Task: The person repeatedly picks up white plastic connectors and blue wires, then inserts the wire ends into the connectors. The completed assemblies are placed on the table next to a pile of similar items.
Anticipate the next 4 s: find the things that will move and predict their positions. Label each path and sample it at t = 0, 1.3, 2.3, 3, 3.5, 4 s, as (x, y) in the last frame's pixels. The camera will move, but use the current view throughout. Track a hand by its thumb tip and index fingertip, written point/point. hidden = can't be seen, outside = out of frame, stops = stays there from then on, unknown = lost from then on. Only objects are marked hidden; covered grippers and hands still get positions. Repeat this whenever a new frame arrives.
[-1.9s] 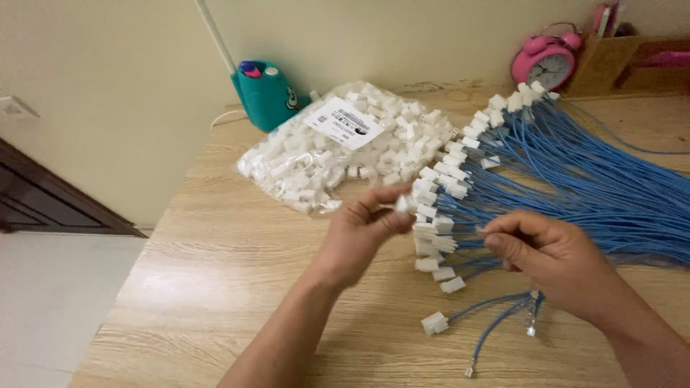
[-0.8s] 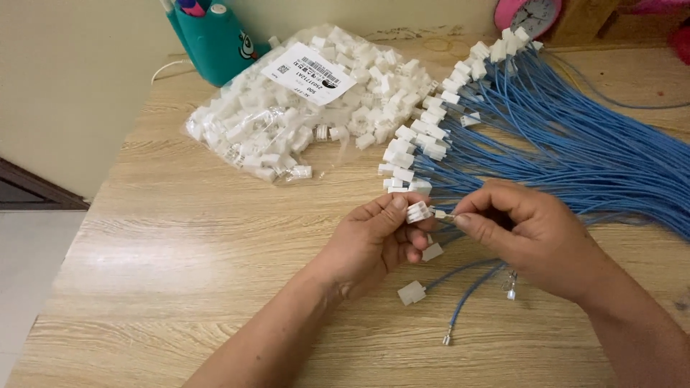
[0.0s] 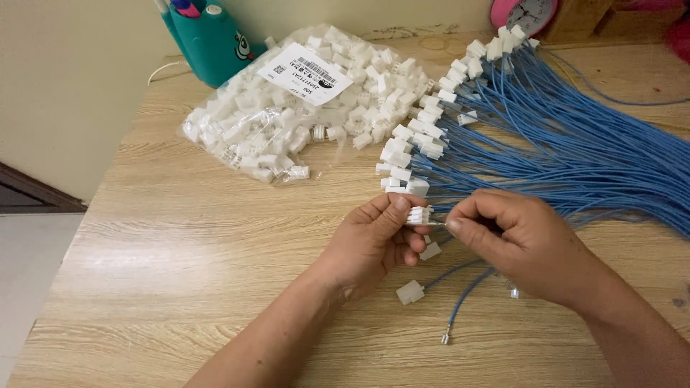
white plastic connector: (418, 216) (420, 213) (423, 207) (402, 278) stops
blue wire with metal terminal: (445, 224) (443, 222) (439, 212) (434, 276) stops
blue wire with metal terminal: hidden hidden hidden hidden (458, 235) (453, 219)
left hand: (405, 201)/(424, 204) (408, 202)/(422, 203) (416, 196)/(423, 199) (302, 173)/(302, 160) (297, 160)/(295, 173) (335, 163)/(327, 152)
right hand: (453, 223)/(455, 239) (450, 226)/(455, 236) (445, 220)/(434, 215) (463, 322)/(466, 319) (471, 243)/(456, 231) (462, 229)/(451, 225)

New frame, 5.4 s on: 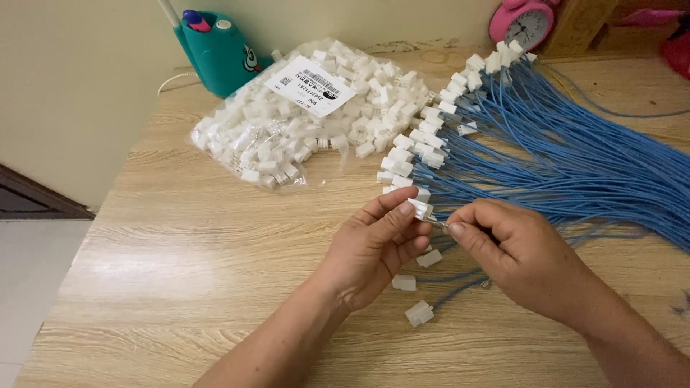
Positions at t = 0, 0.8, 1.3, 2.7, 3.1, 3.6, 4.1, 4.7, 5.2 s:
white plastic connector: (420, 209) (423, 215) (426, 216) (405, 205) (403, 204) hidden hidden hidden hidden
blue wire with metal terminal: hidden hidden hidden hidden (494, 218) (514, 176) (463, 208) (483, 195) (503, 191)
left hand: (410, 209)/(416, 194) (416, 218)/(414, 203) (419, 222)/(415, 203) (402, 206)/(401, 193) (397, 206)/(395, 195) (323, 170)/(332, 160) (327, 148)/(330, 140) (326, 153)/(326, 141) (455, 169)/(458, 155)
right hand: (454, 227)/(452, 239) (459, 235)/(461, 247) (456, 235)/(460, 246) (520, 251)/(495, 232) (504, 224)/(493, 227) (515, 186)/(516, 190) (468, 218)/(461, 219) (487, 206)/(481, 208) (504, 198)/(504, 212)

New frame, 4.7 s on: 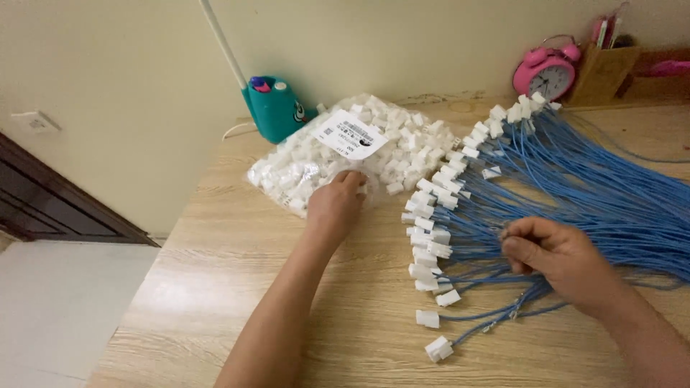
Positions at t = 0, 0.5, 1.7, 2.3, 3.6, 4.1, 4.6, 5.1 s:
white plastic connector: hidden (477, 211) (478, 243) (473, 219) (484, 223) (485, 224) (496, 227) (498, 231)
blue wire with metal terminal: (505, 233) (521, 230) (502, 236) (507, 229) (516, 234) (514, 237) stops
blue wire with metal terminal: hidden hidden hidden (535, 222) (561, 227) (553, 227) (548, 236) (542, 242)
left hand: (360, 192)/(361, 180) (472, 209)/(477, 196) (477, 216)/(488, 234) (466, 219)/(477, 206) (472, 225)/(484, 209) (477, 228)/(486, 206) (494, 234)/(495, 206) (495, 239)/(494, 214)
right hand: (509, 244)/(504, 246) (522, 236)/(523, 249) (509, 232)/(506, 238) (518, 233)/(517, 238) (523, 236)/(523, 242) (521, 240)/(525, 243) (520, 240)/(523, 244) (518, 237)/(518, 247)

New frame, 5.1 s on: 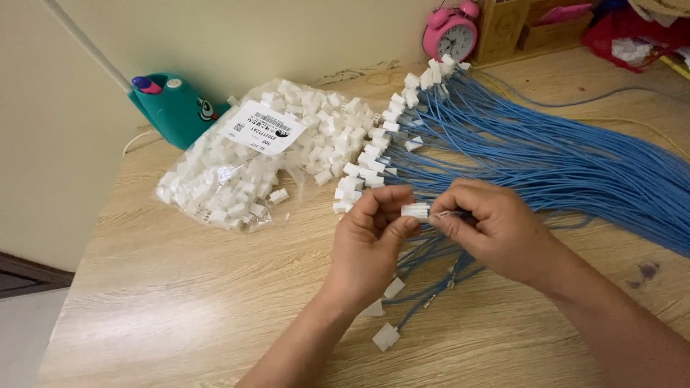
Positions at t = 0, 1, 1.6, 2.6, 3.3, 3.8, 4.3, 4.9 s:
white plastic connector: hidden hidden (379, 192) (392, 197) (392, 198) (395, 199) stops
blue wire with metal terminal: (455, 214) (454, 178) (436, 198) (427, 211) stops
left hand: (414, 219)/(410, 193) (280, 198)/(280, 200) (372, 200)/(382, 178) (384, 197)/(390, 184) (383, 198)/(384, 186) (386, 198)/(388, 189) (388, 199)/(390, 191) (390, 202)/(391, 193)
right hand: (433, 214)/(435, 224) (460, 189)/(453, 188) (443, 204)/(437, 205) (436, 209)/(440, 227) (435, 216)/(435, 220) (435, 219)/(438, 220) stops

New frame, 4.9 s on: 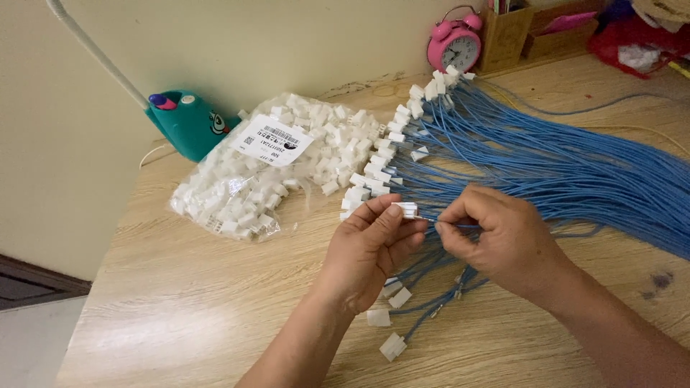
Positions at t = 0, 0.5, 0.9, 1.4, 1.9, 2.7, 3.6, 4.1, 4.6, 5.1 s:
white plastic connector: hidden hidden hidden hidden hidden hidden hidden hidden (384, 221) (412, 214)
blue wire with metal terminal: hidden hidden hidden hidden (464, 275) (467, 262) (437, 235) (443, 224) (450, 230) (450, 222)
left hand: (397, 211)/(397, 202) (404, 214)/(404, 205) (407, 217)/(404, 207) (390, 218)/(385, 192) (419, 285)/(411, 270) (287, 208)/(292, 199) (322, 187)/(316, 205) (337, 194)/(320, 206) (376, 227)/(392, 207) (407, 218)/(402, 207)
right hand: (443, 227)/(448, 228) (439, 224)/(441, 226) (434, 220)/(431, 228) (486, 285)/(482, 293) (471, 268)/(462, 275) (471, 261)/(470, 264) (447, 240)/(442, 239) (451, 227)/(444, 231) (457, 231)/(450, 236) (458, 224)/(457, 234)

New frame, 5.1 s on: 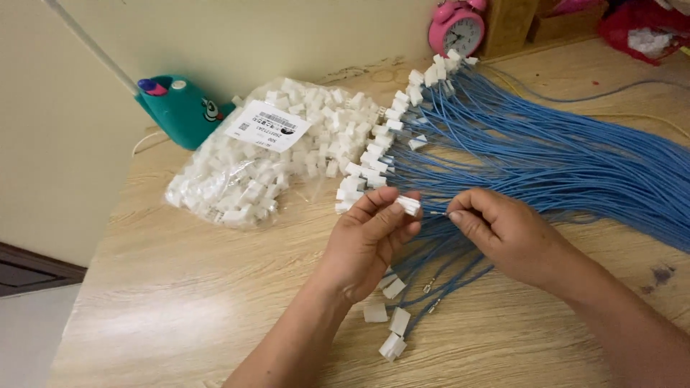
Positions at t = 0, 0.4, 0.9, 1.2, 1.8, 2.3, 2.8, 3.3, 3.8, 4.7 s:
white plastic connector: (408, 205) (415, 211) (415, 212) (416, 213) (428, 218) (421, 262) stops
blue wire with metal terminal: (446, 213) (445, 219) (444, 219) (445, 219) (447, 223) (437, 259) hidden hidden hidden hidden
blue wire with metal terminal: hidden hidden hidden hidden hidden hidden hidden (445, 263) (441, 244) (436, 258)
left hand: (401, 209)/(396, 198) (409, 216)/(412, 197) (410, 216)/(413, 198) (415, 219)/(416, 204) (428, 225)/(426, 208) (353, 185)/(362, 173) (270, 196)/(281, 187) (286, 178)/(277, 181) (267, 176)/(260, 177) (282, 186)/(290, 177)
right hand: (454, 215)/(453, 226) (452, 219)/(454, 230) (455, 214)/(455, 224) (456, 220)/(457, 225) (451, 221)/(452, 233) (437, 281)/(437, 281) (430, 276)/(439, 278) (450, 270)/(463, 274) (462, 253)/(448, 250) (454, 264)/(445, 272)

